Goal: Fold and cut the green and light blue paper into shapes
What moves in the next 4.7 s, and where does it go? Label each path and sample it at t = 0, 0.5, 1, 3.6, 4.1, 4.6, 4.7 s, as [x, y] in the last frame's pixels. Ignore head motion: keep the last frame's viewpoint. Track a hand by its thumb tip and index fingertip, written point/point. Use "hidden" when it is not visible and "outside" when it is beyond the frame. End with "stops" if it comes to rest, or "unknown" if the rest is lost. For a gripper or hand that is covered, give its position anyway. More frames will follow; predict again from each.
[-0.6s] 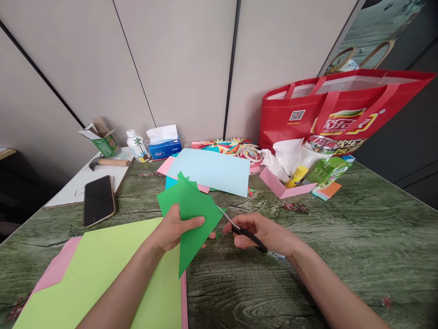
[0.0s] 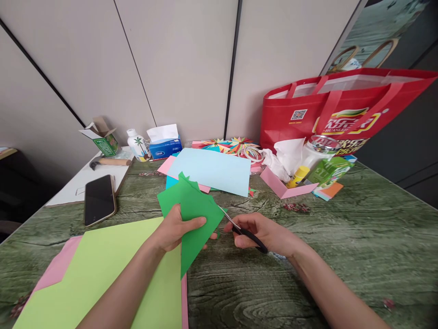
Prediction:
folded green paper sheet: [197, 218] [197, 217] [197, 217] [192, 210] stops
left hand: [210, 220]/[210, 212] [209, 219]/[209, 212] [208, 219]/[208, 211] [202, 211]/[202, 207] [204, 211]/[203, 206] [202, 210]/[202, 205] [200, 206]/[202, 203]

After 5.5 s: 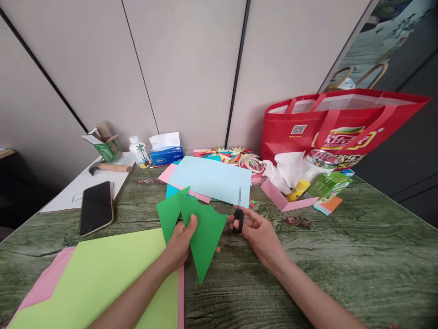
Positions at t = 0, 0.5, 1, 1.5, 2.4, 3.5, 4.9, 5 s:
black-handled scissors: [239, 214] [243, 225] [248, 231] [246, 246] [242, 249] [242, 250] stops
folded green paper sheet: [203, 234] [210, 246] [199, 237] [198, 241] [201, 246] [199, 247] [202, 250] [204, 254]
left hand: [199, 215]/[211, 224] [208, 225]/[207, 238] [202, 223]/[204, 221] [202, 226]/[203, 226] [206, 232]/[210, 231] [206, 232]/[208, 232] [209, 235]/[215, 230] [211, 237]/[217, 233]
right hand: [234, 222]/[234, 208] [232, 232]/[235, 220] [246, 245]/[233, 225] [243, 263]/[229, 246] [238, 263]/[229, 254] [235, 264]/[229, 257] [231, 269]/[229, 255] [231, 269]/[231, 255]

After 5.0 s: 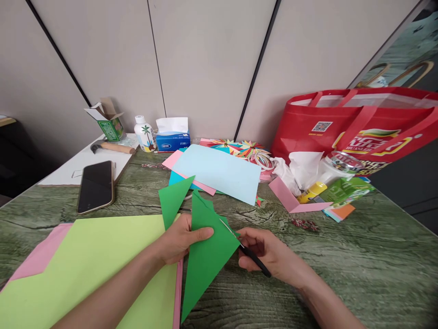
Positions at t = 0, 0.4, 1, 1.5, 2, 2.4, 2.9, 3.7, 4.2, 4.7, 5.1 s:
folded green paper sheet: [207, 247] [206, 247] [207, 247] [207, 248] [211, 252] [210, 252] [211, 252] [216, 262] stops
left hand: [216, 230]/[222, 227] [216, 232]/[220, 229] [217, 231]/[220, 229] [215, 224]/[219, 232] [216, 227]/[221, 235] [216, 227]/[221, 236] [215, 225]/[214, 236] [219, 228]/[212, 245] stops
right hand: [234, 266]/[233, 251] [233, 269]/[238, 254] [233, 267]/[235, 255] [235, 267]/[232, 253] [235, 271]/[232, 254] [234, 272]/[237, 255] [232, 268]/[236, 255] [235, 274]/[234, 255] [235, 281]/[233, 250] [238, 280]/[234, 255] [238, 275]/[235, 258]

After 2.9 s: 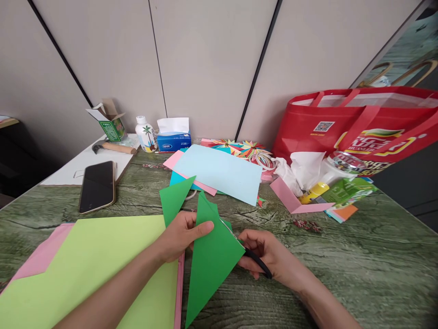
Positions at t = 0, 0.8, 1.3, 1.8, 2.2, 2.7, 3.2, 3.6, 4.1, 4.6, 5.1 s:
folded green paper sheet: [212, 252] [217, 262] [216, 263] [217, 264] [217, 264] [216, 261] [224, 273] [223, 273] [224, 273] [223, 272] [228, 282]
left hand: [216, 225]/[215, 237] [220, 228]/[213, 246] [220, 229]/[215, 244] [220, 229]/[214, 245] [219, 230]/[215, 245] [213, 216]/[204, 235] [220, 227]/[209, 244] [220, 227]/[209, 245] [220, 228]/[212, 244] [214, 219]/[208, 237] [221, 228]/[213, 248]
right hand: [234, 269]/[238, 256] [236, 275]/[236, 256] [237, 282]/[235, 251] [240, 281]/[235, 255] [239, 276]/[237, 258] [237, 274]/[237, 257] [231, 267]/[231, 252] [231, 270]/[233, 255] [233, 273]/[236, 258] [232, 274]/[237, 259] [230, 270]/[227, 253]

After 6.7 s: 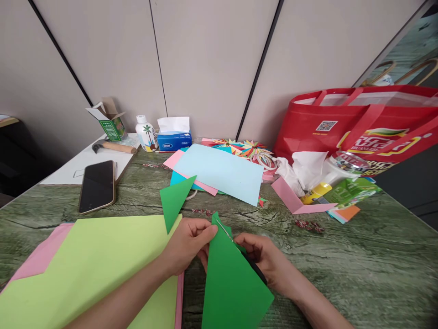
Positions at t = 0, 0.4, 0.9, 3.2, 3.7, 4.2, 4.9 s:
black-handled scissors: [242, 253] [240, 250] [240, 250] hidden [224, 232] [266, 283] outside
folded green paper sheet: [231, 283] [235, 287] [236, 290] [187, 225] [179, 224] [180, 223] [183, 225]
left hand: [223, 228]/[217, 247] [223, 229]/[217, 251] [224, 230]/[219, 250] [180, 195]/[182, 199] [174, 197]/[178, 199] [177, 195]/[180, 196] [180, 196]/[184, 198]

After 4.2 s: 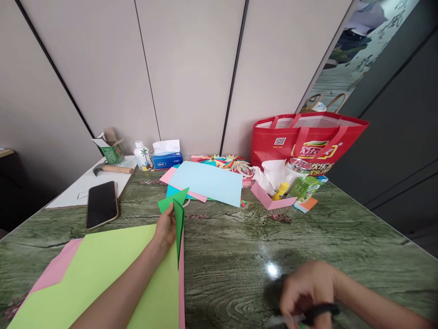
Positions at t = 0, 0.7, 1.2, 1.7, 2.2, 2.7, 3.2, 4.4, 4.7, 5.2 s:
black-handled scissors: [243, 254] [310, 321] [234, 251] [235, 227] [239, 225] [237, 227] [240, 223] [240, 222] [232, 226] [235, 225]
folded green paper sheet: [179, 227] [182, 228] [188, 230] [205, 219] [214, 217] [208, 215] [207, 209] [185, 200] [166, 198] [170, 194]
left hand: [175, 204]/[178, 204] [178, 205]/[181, 205] [178, 203]/[179, 205] [194, 208]/[188, 199] [220, 242]/[204, 202] [208, 220]/[203, 204] [201, 212]/[201, 201] [195, 211]/[195, 212] [188, 206]/[184, 211] [187, 204]/[190, 204]

